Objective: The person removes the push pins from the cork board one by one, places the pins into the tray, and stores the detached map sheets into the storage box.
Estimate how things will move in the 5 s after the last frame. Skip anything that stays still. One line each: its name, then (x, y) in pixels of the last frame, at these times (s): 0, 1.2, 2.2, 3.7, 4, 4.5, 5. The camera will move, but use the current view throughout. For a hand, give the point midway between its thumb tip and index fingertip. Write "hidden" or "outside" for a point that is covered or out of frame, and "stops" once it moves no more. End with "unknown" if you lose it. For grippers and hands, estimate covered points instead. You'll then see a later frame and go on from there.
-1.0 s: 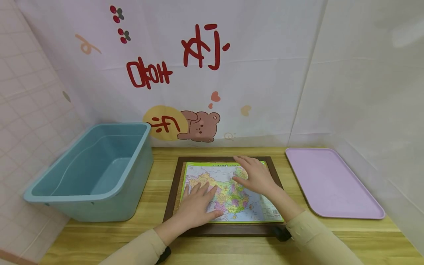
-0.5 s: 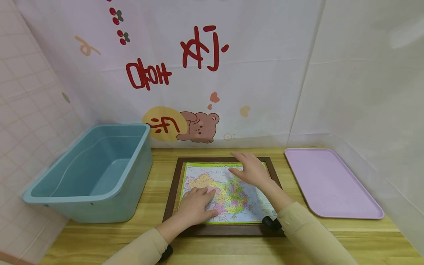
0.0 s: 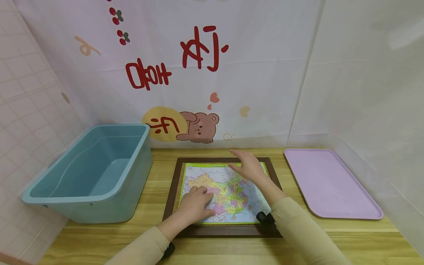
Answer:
right hand: (230, 158) (228, 163) (227, 167) stops

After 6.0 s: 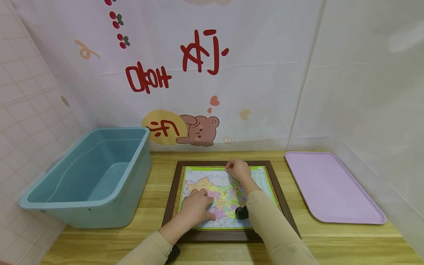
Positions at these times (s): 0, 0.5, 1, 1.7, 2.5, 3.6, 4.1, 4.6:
small dark push pin: (226, 169) (226, 170) (228, 170) (232, 169) (237, 168) (255, 167) (269, 166) (285, 167)
right hand: (227, 171) (228, 172) (229, 171) (234, 170) (240, 170) (258, 169) (273, 167) (288, 167)

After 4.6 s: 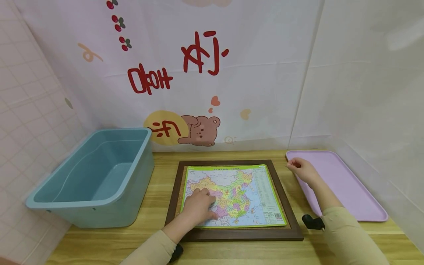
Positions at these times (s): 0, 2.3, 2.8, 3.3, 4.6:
small dark push pin: (286, 166) hidden hidden (316, 179) (316, 179)

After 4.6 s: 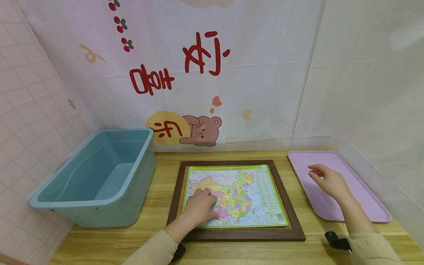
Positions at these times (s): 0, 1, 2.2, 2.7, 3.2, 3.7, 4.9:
left hand: (218, 214) (211, 198) (192, 183) (189, 186) (189, 183) (190, 182) (191, 177)
right hand: (310, 171) (294, 176) (287, 184) (286, 186) (285, 189) stops

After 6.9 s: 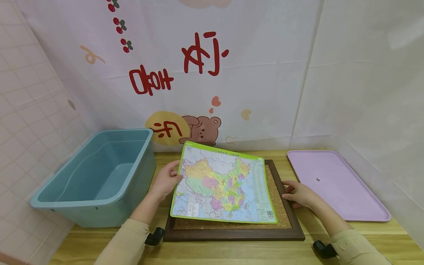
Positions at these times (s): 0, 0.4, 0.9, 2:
green-bordered map sheet: (223, 183) (220, 177) (211, 167) (180, 144)
left hand: (182, 169) (179, 163) (169, 155) (126, 136)

